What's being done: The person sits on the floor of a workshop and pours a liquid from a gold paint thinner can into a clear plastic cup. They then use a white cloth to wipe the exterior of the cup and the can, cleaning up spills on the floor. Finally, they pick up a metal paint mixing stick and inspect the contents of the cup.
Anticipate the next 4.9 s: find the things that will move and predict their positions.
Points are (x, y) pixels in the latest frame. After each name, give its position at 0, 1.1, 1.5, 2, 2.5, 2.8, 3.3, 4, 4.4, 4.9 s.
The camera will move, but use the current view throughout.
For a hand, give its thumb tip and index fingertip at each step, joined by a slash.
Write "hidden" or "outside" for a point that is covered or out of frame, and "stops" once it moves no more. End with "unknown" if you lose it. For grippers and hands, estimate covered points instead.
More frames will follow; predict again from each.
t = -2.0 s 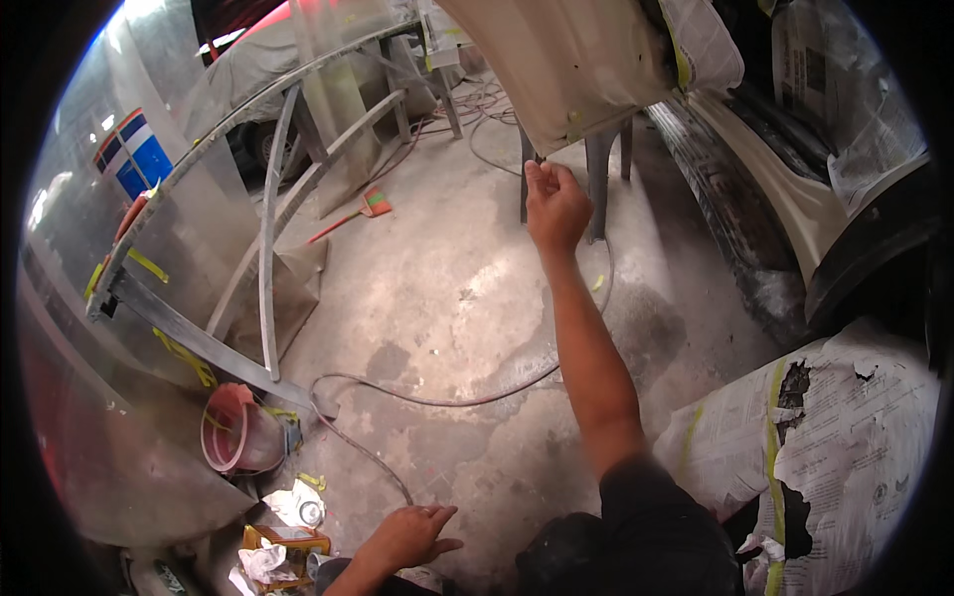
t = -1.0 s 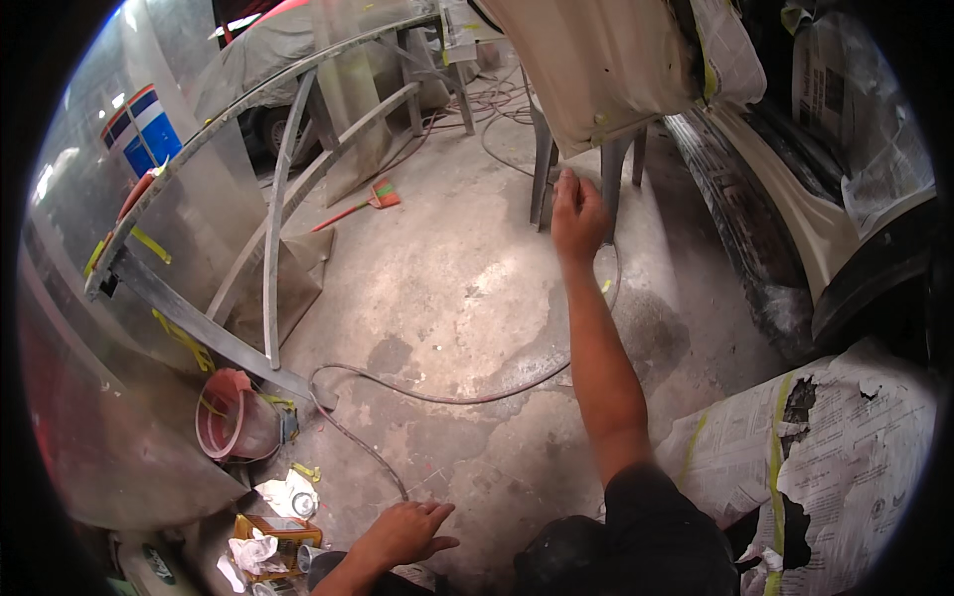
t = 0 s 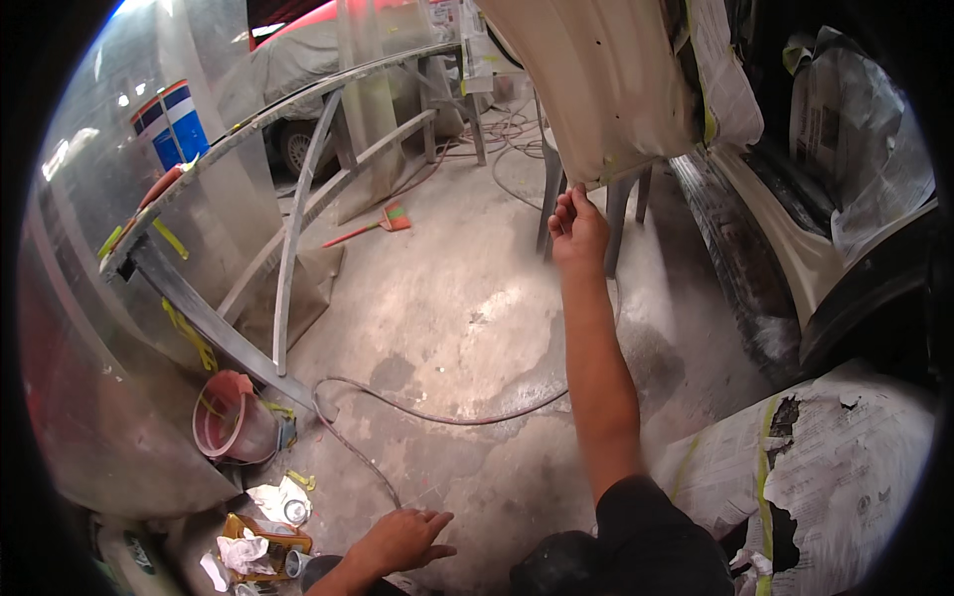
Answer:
clear plastic cup: hidden hidden hidden hidden hidden (230, 564) (230, 564) (232, 548) (189, 536) (239, 506)
left hand: (455, 551)/(447, 518) (446, 556)/(442, 519) (472, 524)/(467, 498) (442, 513)/(455, 490) (416, 583)/(392, 561) outside/(387, 576) outside (239, 555)/(238, 552) (209, 565)/(199, 552) (230, 559)/(207, 544)
right hand: (576, 186)/(572, 191) (475, 270)/(471, 279) (465, 297)/(460, 300) (480, 279)/(471, 280) (351, 337)/(345, 333) (308, 321)/(308, 311) (257, 545)/(252, 532) (276, 541)/(272, 528) (238, 549)/(213, 511) (257, 525)/(239, 499)

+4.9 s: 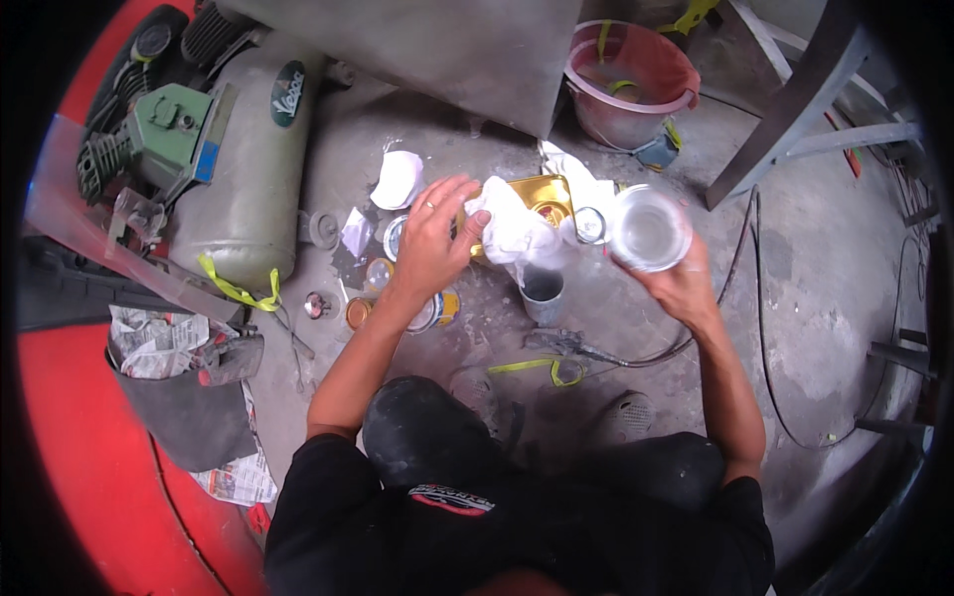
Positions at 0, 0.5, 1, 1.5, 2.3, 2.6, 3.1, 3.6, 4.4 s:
clear plastic cup: (648, 231) (666, 228) (638, 226) (652, 234) (664, 244) (632, 248) (611, 256) (602, 259) (674, 282)
white cloth: (514, 226) (480, 227) (418, 292) stops
gold paint thinner can: (540, 212) (540, 212) (540, 212) (516, 218) (602, 187) (584, 213) (549, 226) (538, 223) (502, 165)
left hand: (494, 233)/(479, 184) (445, 242)/(451, 207) (428, 314)/(411, 287) (508, 269)/(466, 191) (545, 207)/(597, 111) (548, 220)/(606, 143) (540, 232)/(587, 165) (530, 230)/(575, 153) (482, 176)/(450, 108)
right hand: (618, 258)/(633, 207) (640, 255)/(655, 223) (615, 259)/(628, 224) (626, 265)/(646, 227) (653, 264)/(676, 234) (626, 277)/(645, 245) (607, 285)/(622, 252) (593, 287)/(612, 252) (641, 296)/(660, 262)

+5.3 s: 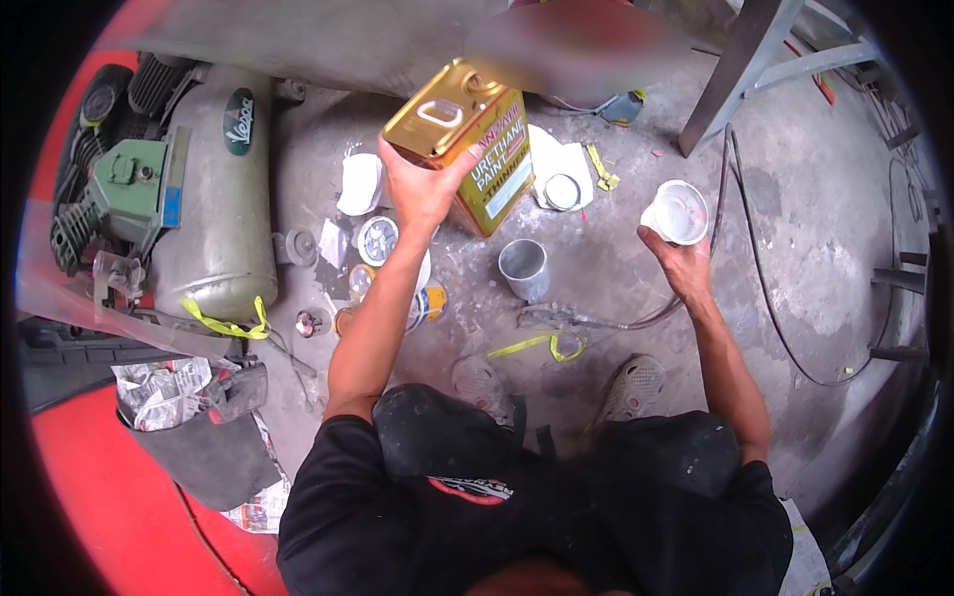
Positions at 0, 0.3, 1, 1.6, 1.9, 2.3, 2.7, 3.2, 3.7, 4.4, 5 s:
clear plastic cup: (675, 215) (672, 224) (664, 202) (676, 199) (633, 235) (632, 210) (616, 227) (622, 220) (658, 185) (467, 63) (409, 155)
gold paint thinner can: (465, 146) (481, 156) (484, 179) (480, 186) (480, 194) stops
white paper cone strainer: (361, 183) (361, 183) (361, 183) (361, 183) (361, 183) (361, 183) (361, 183) (361, 183) (361, 183) (298, 192) (283, 239)
left hand: (477, 149)/(411, 128) (497, 178)/(433, 159) (498, 226)/(420, 195) (496, 241)/(423, 211) (474, 250)/(407, 217) (442, 270)/(412, 246) (484, 395)/(472, 390) (491, 379)/(474, 389) (398, 266)/(392, 265) (323, 208)/(318, 209) (311, 250)/(304, 250)
right hand: (640, 232)/(666, 201) (634, 246)/(659, 217) (619, 212)/(656, 180) (628, 205)/(681, 159) (613, 255)/(622, 213) (598, 251)/(613, 212) (592, 266)/(604, 220) (596, 261)/(605, 219) (634, 209)/(649, 182) (453, 107)/(463, 76) (427, 165)/(418, 138)

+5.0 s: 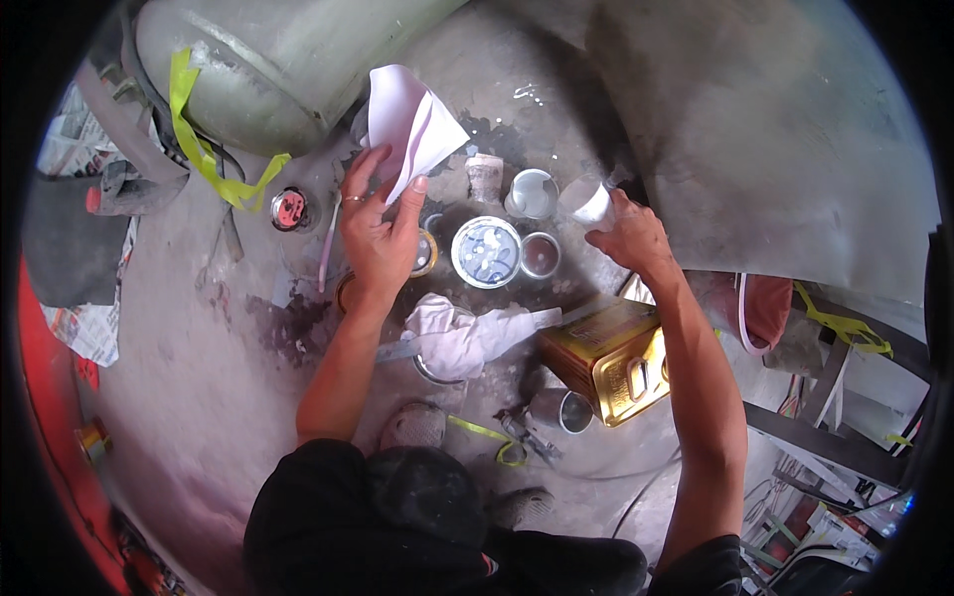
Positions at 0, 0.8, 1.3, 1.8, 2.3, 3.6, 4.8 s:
clear plastic cup: (587, 203) (573, 190) (692, 215) (724, 417) (671, 458) (674, 465) (503, 472)
white paper cone strainer: (410, 128) (474, 163) (468, 138) (493, 151) (545, 151) (582, 246) (582, 246)
left hand: (421, 182)/(410, 166) (438, 225)/(471, 201) (456, 196)/(462, 186) (460, 196)/(472, 173) (502, 197)/(525, 181) (589, 369)/(578, 358) (482, 494)/(505, 451)
right hand: (593, 238)/(610, 201) (588, 224)/(600, 178) (668, 229)/(679, 202) (698, 430)/(720, 405) (645, 468)/(665, 447) (643, 479)/(665, 455) (596, 474)/(602, 450)

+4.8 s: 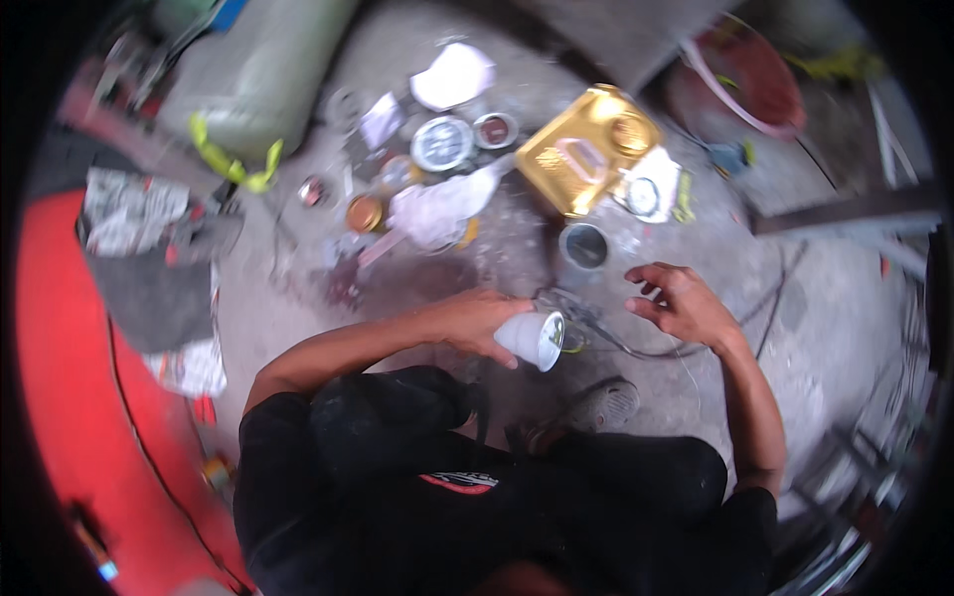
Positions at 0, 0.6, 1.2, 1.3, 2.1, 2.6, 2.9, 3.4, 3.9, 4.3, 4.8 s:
clear plastic cup: (531, 338) (356, 263) (499, 83) (620, 117) (562, 105) (534, 80) (615, 119) (634, 149) (637, 107) (654, 132) (625, 97)
white cloth: (441, 209) (407, 199) (728, 125) (754, 174) (556, 97) (523, 70) (576, 85) (612, 128) (627, 98) (623, 107) (597, 56)
left hand: (511, 364)/(529, 316) (375, 304)/(347, 245) (486, 121)/(513, 33) (635, 176)/(633, 68) outside outside (594, 24)/(563, 10) (631, 63)/(628, 2) outside (663, 86)/outside outside
right hand: (623, 306)/(627, 281) (428, 214)/(422, 189) (780, 192)/(779, 109) (763, 206)/(776, 130) (604, 200)/(568, 147) (609, 188)/(575, 134) (628, 182)/(592, 129) (619, 300)/(563, 182) (635, 171)/(618, 124) (590, 228)/(581, 144) (602, 194)/(599, 111)

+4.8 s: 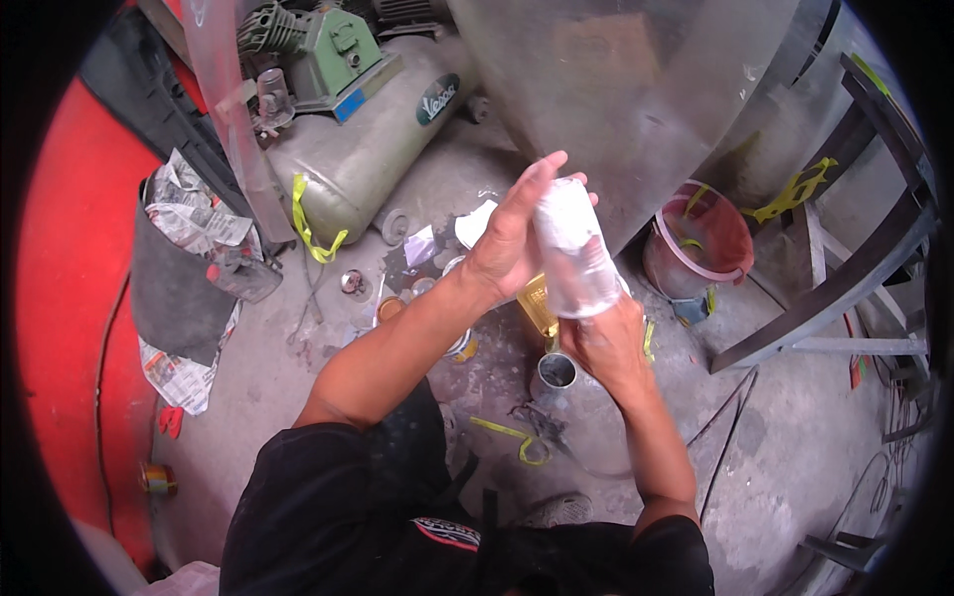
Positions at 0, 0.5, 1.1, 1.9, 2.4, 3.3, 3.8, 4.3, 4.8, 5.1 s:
clear plastic cup: (574, 249) (579, 262) (526, 213) (564, 221) (562, 223) (595, 248) (556, 241) (573, 256) (582, 254) (570, 261)
white cloth: (568, 226) (575, 235) (537, 271) (692, 282) (573, 255) (586, 225) (552, 227) (570, 240) (581, 247) (569, 249)
left hand: (537, 162)/(568, 160) (593, 235)/(590, 196) (523, 163)/(523, 162) (536, 158)/(561, 185) (563, 184)/(554, 185) (617, 238)/(572, 193) (576, 192)/(560, 186) (592, 229)/(589, 196) (512, 145)/(573, 173) (541, 162)/(574, 182)
right hand: (561, 307)/(562, 257) (539, 327)/(540, 294) (525, 304)/(537, 275) (698, 292)/(722, 264) (575, 307)/(580, 253) (582, 299)/(573, 250) (571, 306)/(545, 266) (544, 327)/(553, 259) (586, 303)/(570, 260) (563, 304)/(550, 267)

